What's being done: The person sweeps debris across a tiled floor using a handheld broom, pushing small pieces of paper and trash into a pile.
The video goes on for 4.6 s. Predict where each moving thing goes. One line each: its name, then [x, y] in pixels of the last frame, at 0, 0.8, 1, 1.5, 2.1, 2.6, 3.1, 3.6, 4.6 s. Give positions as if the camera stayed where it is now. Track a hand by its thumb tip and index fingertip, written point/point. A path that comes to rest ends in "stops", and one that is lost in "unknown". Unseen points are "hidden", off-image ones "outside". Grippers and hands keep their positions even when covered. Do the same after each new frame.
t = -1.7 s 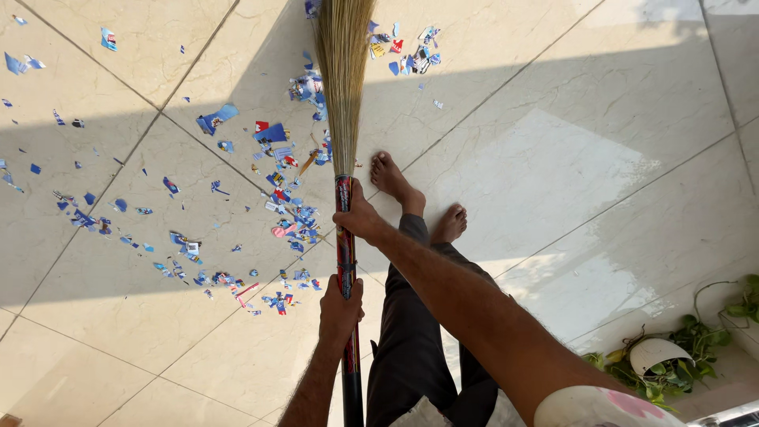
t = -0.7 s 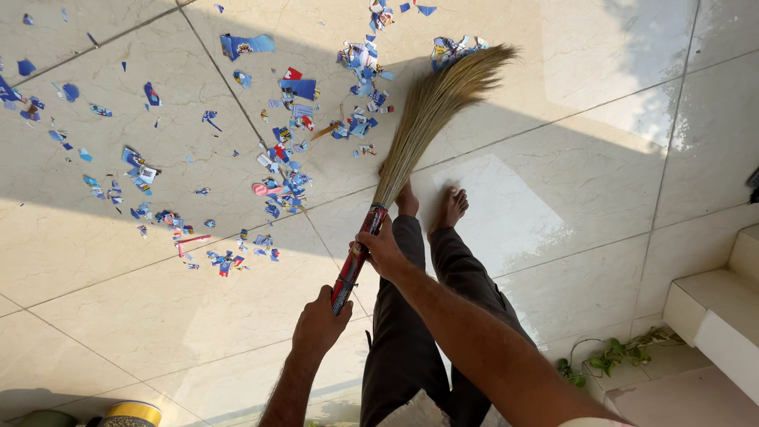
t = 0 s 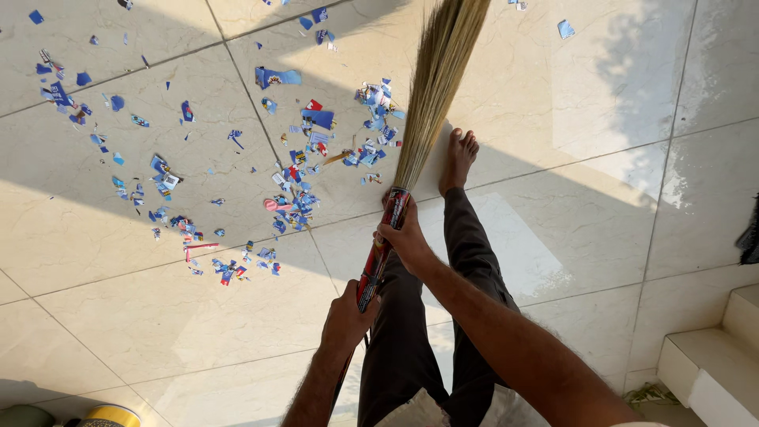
grass broom with red and black handle: [400, 192] [412, 122] [382, 110] [592, 147] [530, 60] outside outside outside outside
left hand: [378, 297]/[364, 295] [422, 224]/[409, 232] [410, 224]/[400, 234] [534, 210]/[510, 196] [482, 139]/[457, 134] [376, 117]/[361, 129] [489, 52]/[458, 60] outside/[389, 25] outside
right hand: [380, 229]/[399, 197] [393, 164]/[403, 140] [369, 160]/[389, 120] [553, 165]/[560, 162] [492, 81]/[499, 83] [344, 52]/[374, 28] outside outside outside

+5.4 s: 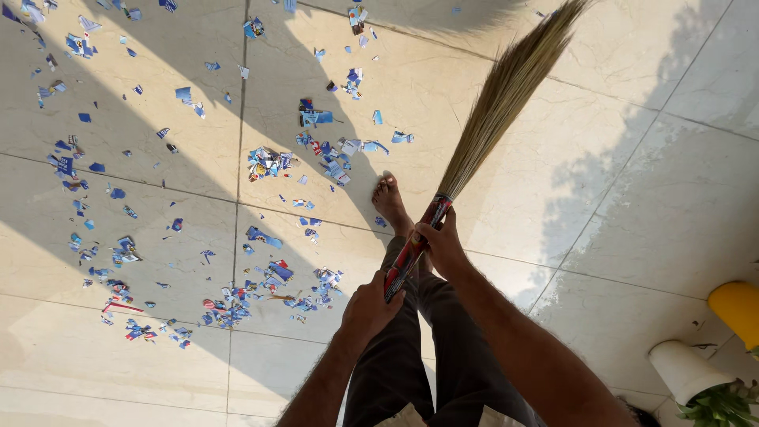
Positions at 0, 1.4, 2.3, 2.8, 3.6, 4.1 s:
grass broom with red and black handle: [444, 197] [433, 164] [373, 261] [572, 137] [484, 41] [530, 31]
left hand: [402, 293]/[386, 284] [466, 278]/[456, 283] [478, 319]/[477, 322] [556, 248]/[529, 236] [500, 155]/[472, 157] [507, 159]/[485, 154]
right hand: [421, 227]/[438, 205] [433, 207]/[435, 167] [404, 280]/[382, 238] [547, 158]/[556, 147] [457, 83]/[469, 71] [494, 74]/[507, 59]

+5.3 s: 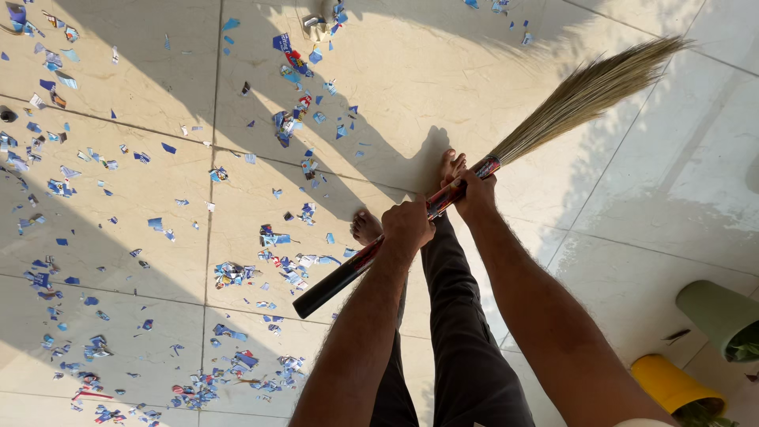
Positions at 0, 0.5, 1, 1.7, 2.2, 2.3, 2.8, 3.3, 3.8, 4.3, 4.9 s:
grass broom with red and black handle: [492, 163] [443, 132] [373, 133] [538, 39] [388, 24] [370, 18] outside outside outside outside outside
left hand: [430, 225]/[419, 208] [426, 199]/[402, 194] [385, 213]/[364, 221] [501, 104]/[472, 99] [392, 109]/[367, 113] [379, 112]/[356, 117] [509, 70]/[489, 58] [588, 25]/[560, 16] [485, 42]/[457, 61] outside outside
right hand: [460, 172]/[471, 169] [416, 156]/[435, 145] [356, 169]/[371, 145] [497, 60]/[512, 63] [363, 60]/[380, 49] [348, 61]/[368, 46] [524, 13]/[544, 15] outside outside outside outside

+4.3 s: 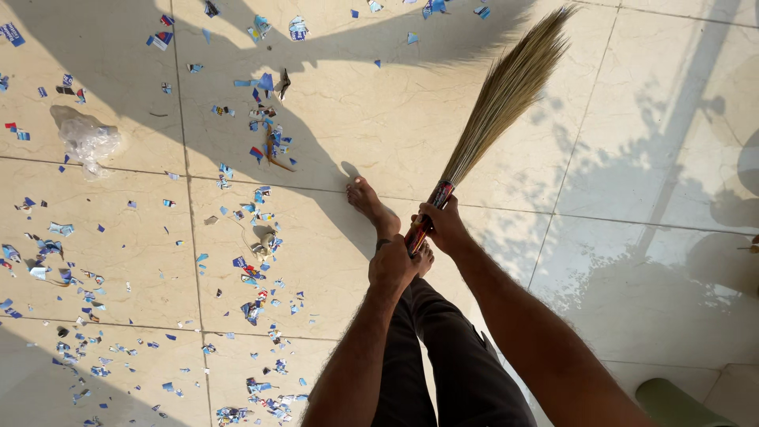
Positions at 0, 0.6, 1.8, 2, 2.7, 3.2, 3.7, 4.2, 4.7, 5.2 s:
grass broom with red and black handle: [446, 185] [282, 207] [327, 89] [301, 97] outside outside outside outside outside outside
left hand: [422, 253]/[401, 249] [300, 276]/[290, 286] [341, 152]/[326, 167] [327, 165]/[316, 183] outside outside/[295, 2] outside outside outside outside
right hand: [421, 207]/[437, 198] [274, 241]/[293, 216] [315, 126]/[330, 117] [292, 140]/[312, 122] outside outside outside outside outside outside

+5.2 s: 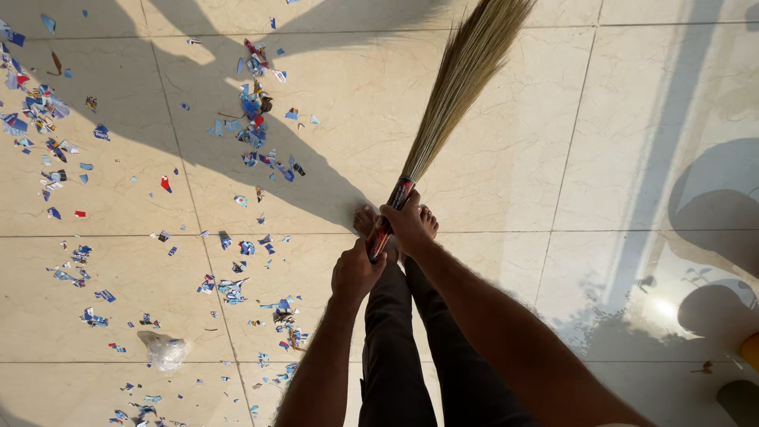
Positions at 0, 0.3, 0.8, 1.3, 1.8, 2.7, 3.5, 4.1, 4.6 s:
grass broom with red and black handle: [407, 180] [472, 132] [319, 155] [339, 125] [457, 26] [353, 27] outside outside outside
left hand: [385, 255]/[367, 250] [446, 203]/[425, 198] [325, 225]/[311, 234] [332, 206]/[317, 210] [434, 102]/[413, 103] [365, 101]/[349, 116] [299, 34]/[284, 51] [267, 1]/[252, 16] outside
right hand: [385, 211]/[406, 192] [447, 156]/[463, 149] [308, 188]/[327, 169] [319, 160]/[341, 143] [435, 58]/[448, 56] [340, 70]/[358, 52] [288, 14]/[312, 6] outside outside

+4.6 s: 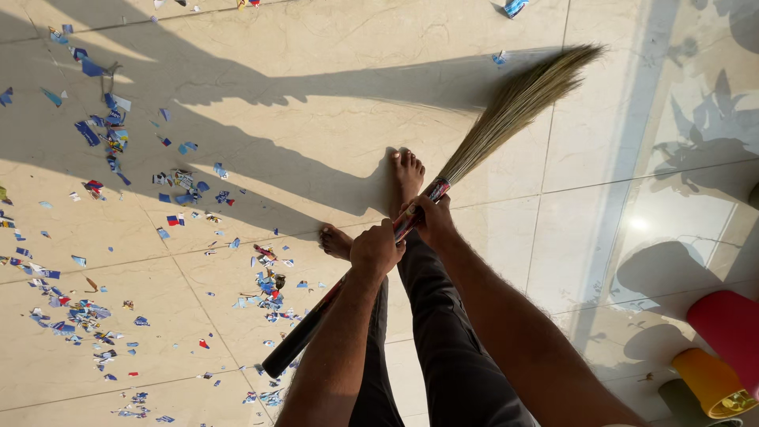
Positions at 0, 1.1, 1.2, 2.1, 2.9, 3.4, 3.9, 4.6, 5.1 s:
grass broom with red and black handle: [441, 184] [407, 204] [436, 201] [202, 217] [353, 27] [162, 118] outside outside outside
left hand: [405, 243]/[387, 234] [375, 285]/[356, 277] [391, 270]/[373, 257] [234, 290]/[232, 301] [330, 125]/[305, 124] [206, 196]/[196, 214] outside/[159, 3] [16, 26]/[9, 46] [16, 70]/[21, 96]
right hand: [414, 200]/[425, 195] [379, 233]/[396, 221] [403, 219]/[410, 216] [209, 259]/[228, 227] [328, 61]/[339, 62] [171, 170]/[192, 141] outside outside [17, 45]/[44, 14]

